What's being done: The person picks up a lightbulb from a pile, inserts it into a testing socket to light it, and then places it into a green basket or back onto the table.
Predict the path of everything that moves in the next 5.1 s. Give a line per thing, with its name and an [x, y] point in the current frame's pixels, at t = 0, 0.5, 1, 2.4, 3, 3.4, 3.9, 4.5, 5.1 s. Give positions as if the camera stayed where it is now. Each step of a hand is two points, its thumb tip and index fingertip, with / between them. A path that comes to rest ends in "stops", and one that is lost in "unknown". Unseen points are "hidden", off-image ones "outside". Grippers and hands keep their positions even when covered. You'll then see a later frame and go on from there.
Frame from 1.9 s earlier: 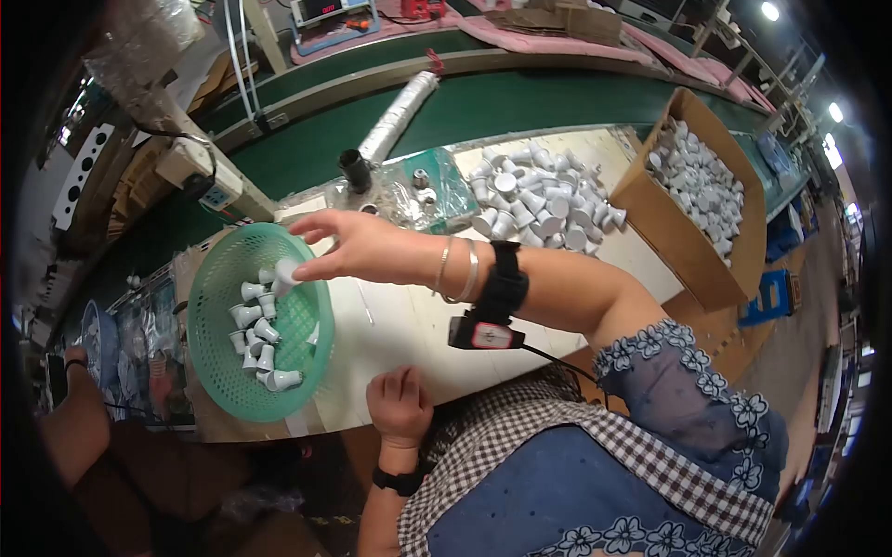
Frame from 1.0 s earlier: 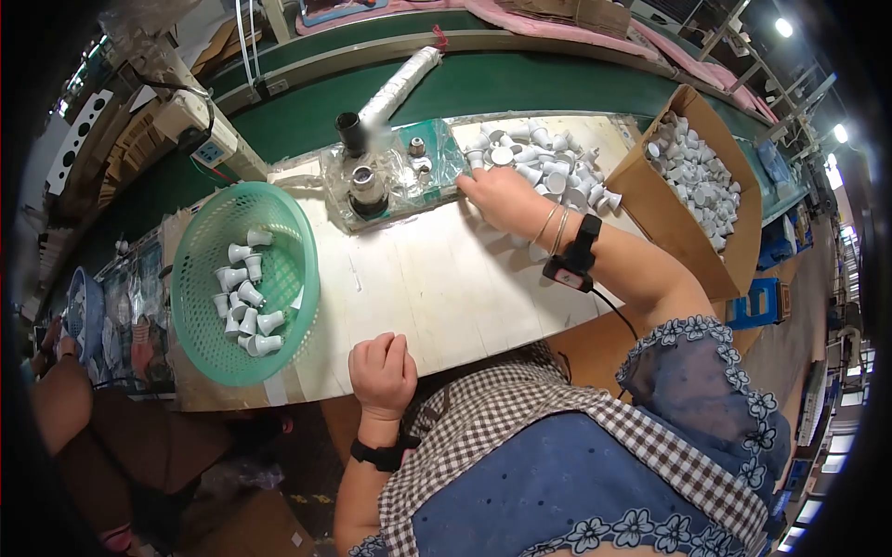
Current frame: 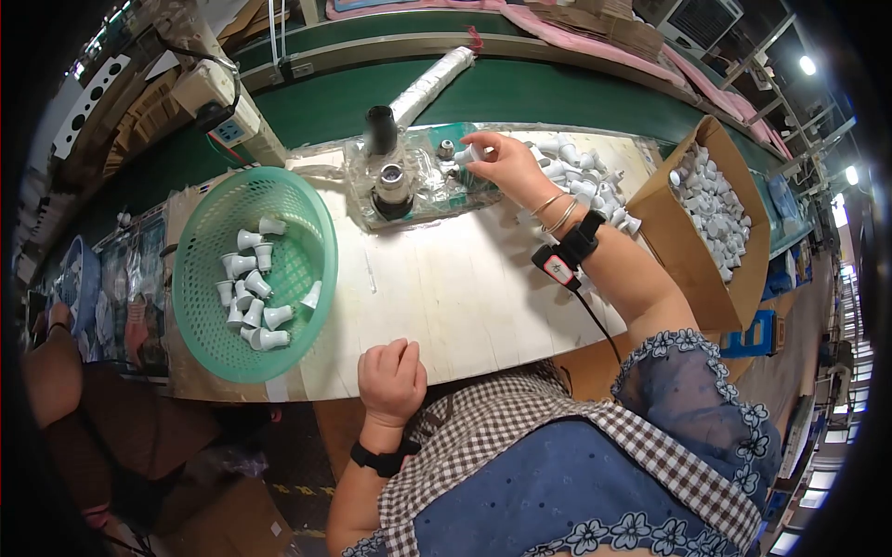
small white lightbulb: [468, 155] [466, 152] [470, 153] [291, 283] stops
small white lightbulb: hidden hidden hidden [525, 214] [489, 163] [470, 154] [472, 151] [463, 152] [249, 254]
right hand: [467, 168]/[463, 145] [465, 165]/[459, 142] [458, 154]/[459, 151] [542, 213]/[531, 207] [493, 174]/[489, 158] [465, 167]/[469, 148] [457, 161]/[466, 151] [457, 160]/[470, 144] [468, 194]/[465, 186]

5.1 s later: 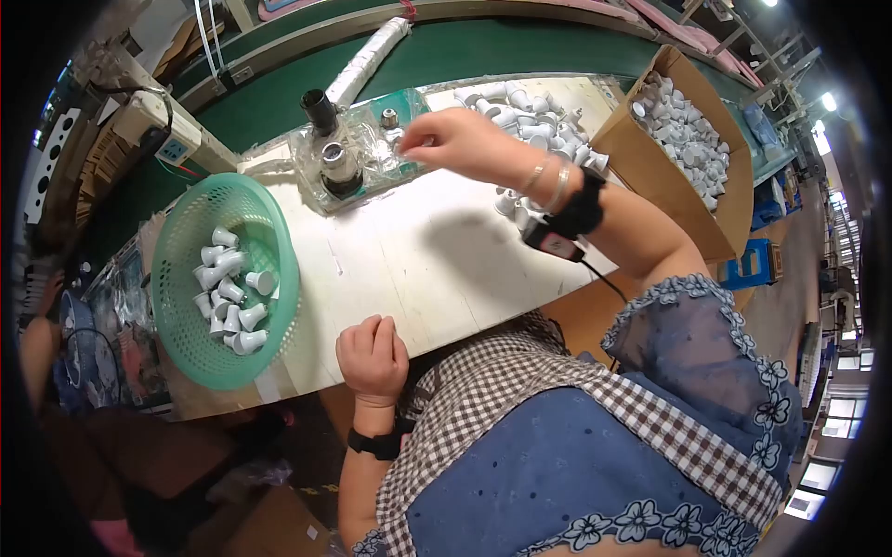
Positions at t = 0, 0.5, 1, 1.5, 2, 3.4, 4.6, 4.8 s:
small white lightbulb: hidden [500, 202] [447, 169] [419, 137] [399, 131] [402, 121] [236, 236] [232, 262]
right hand: [408, 156]/[405, 148] [511, 209]/[508, 199] [442, 179]/[438, 171] [419, 140]/[409, 125] [407, 128]/[403, 119] [398, 128]/[407, 116] [291, 190]/[278, 155] [440, 161]/[442, 152]

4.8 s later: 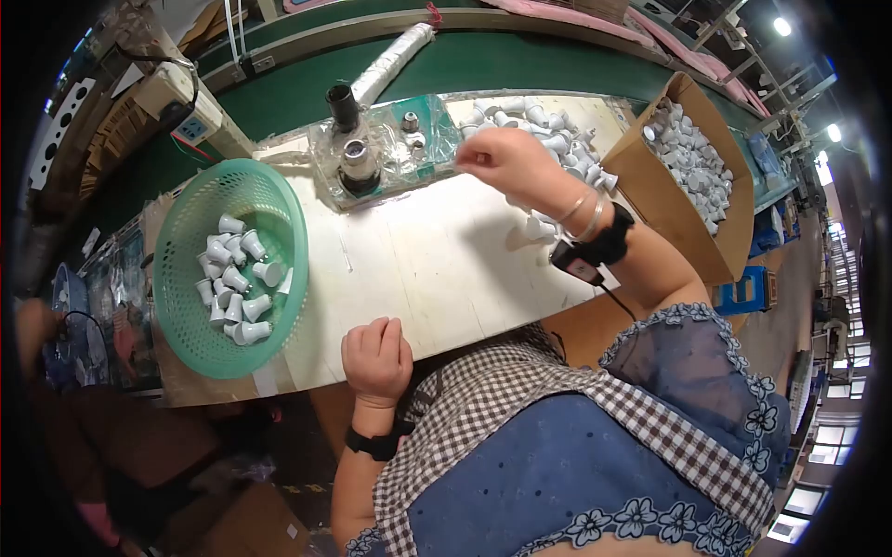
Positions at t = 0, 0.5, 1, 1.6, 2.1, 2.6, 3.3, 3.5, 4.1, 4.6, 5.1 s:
small white lightbulb: hidden [499, 198] [443, 145] [431, 126] [435, 126] [430, 128] [242, 219] stops
small white lightbulb: hidden hidden hidden hidden hidden hidden hidden [480, 130] [470, 125] [438, 129] [432, 130]
right hand: [462, 169]/[464, 159] [507, 200]/[504, 192] [441, 147]/[439, 132] [423, 133]/[428, 113] [418, 131]/[426, 119] [424, 134]/[429, 114] [474, 111]/[465, 103] [487, 133]/[475, 120] [487, 131]/[484, 123] [434, 136]/[429, 117] [436, 134]/[424, 122]

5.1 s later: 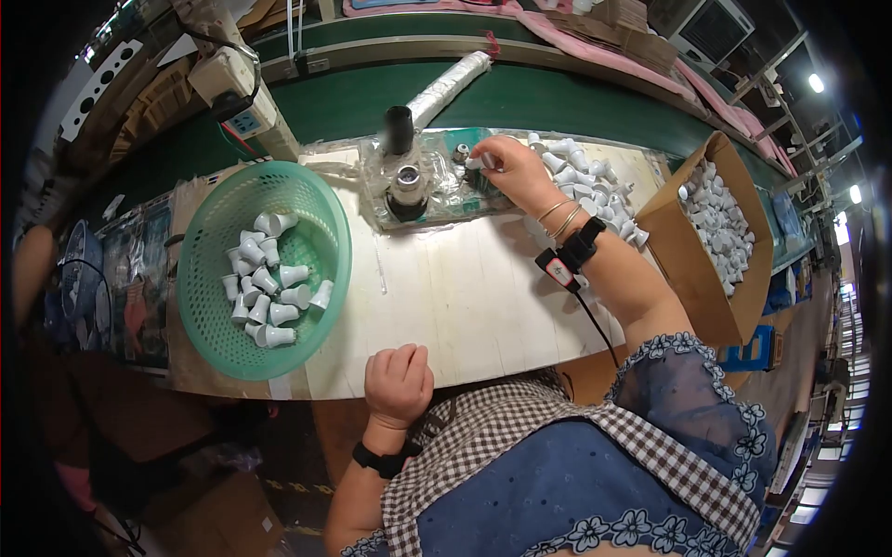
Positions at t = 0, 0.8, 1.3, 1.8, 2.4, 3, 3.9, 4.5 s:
small white lightbulb: [479, 163] [484, 165] [289, 209] [287, 245] [287, 245] [287, 245] [287, 245] hidden
small white lightbulb: hidden hidden hidden [531, 139] [502, 159] [483, 160] [482, 159] [292, 259]
right hand: [487, 171]/[477, 157] [478, 163]/[477, 154] [358, 202]/[338, 163] [532, 141]/[538, 136] [510, 167]/[504, 146] [484, 172]/[481, 155] [474, 165]/[474, 153] [407, 176]/[396, 162]

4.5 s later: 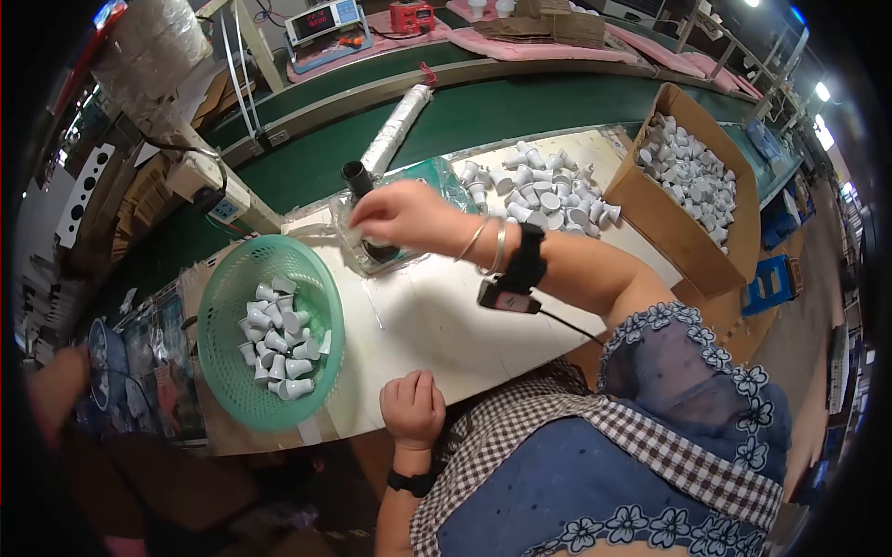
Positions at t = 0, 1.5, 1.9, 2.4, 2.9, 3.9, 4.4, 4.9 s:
small white lightbulb: hidden [442, 188] [448, 183] [447, 187] [313, 254] [320, 315] stops
small white lightbulb: hidden hidden hidden hidden hidden [481, 152] [367, 305] [356, 326]
left hand: [426, 384]/[428, 373] [426, 385]/[426, 373] [428, 386]/[427, 372] [428, 386]/[428, 374] [427, 385]/[427, 374] [427, 384]/[428, 374] [424, 375]/[414, 357] [386, 326]/[361, 316]
right hand: [364, 225]/[355, 215] [437, 198]/[439, 184] [429, 194]/[442, 190] [429, 196]/[443, 191] [327, 260]/[313, 225] [475, 153]/[475, 150] [449, 237]/[444, 219] [424, 333]/[399, 301]

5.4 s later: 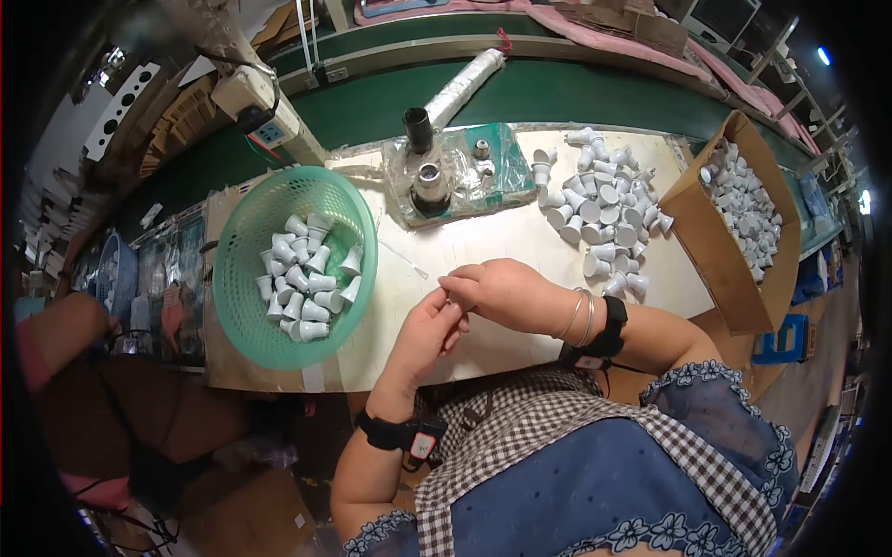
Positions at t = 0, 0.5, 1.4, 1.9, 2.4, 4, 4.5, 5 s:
small white lightbulb: [450, 298] [511, 156] [506, 156] [504, 156] [433, 175] [296, 225] stops
small white lightbulb: hidden hidden hidden hidden hidden [542, 152] [507, 162] [503, 152]
left hand: [458, 302]/[468, 298] [427, 333]/[432, 324] stops
right hand: [472, 302]/[447, 279] [506, 162]/[506, 144] [494, 159]/[490, 148] [490, 157]/[490, 148] [435, 187]/[426, 161] [540, 165]/[532, 147] [506, 173]/[504, 151] [494, 153]/[492, 145]

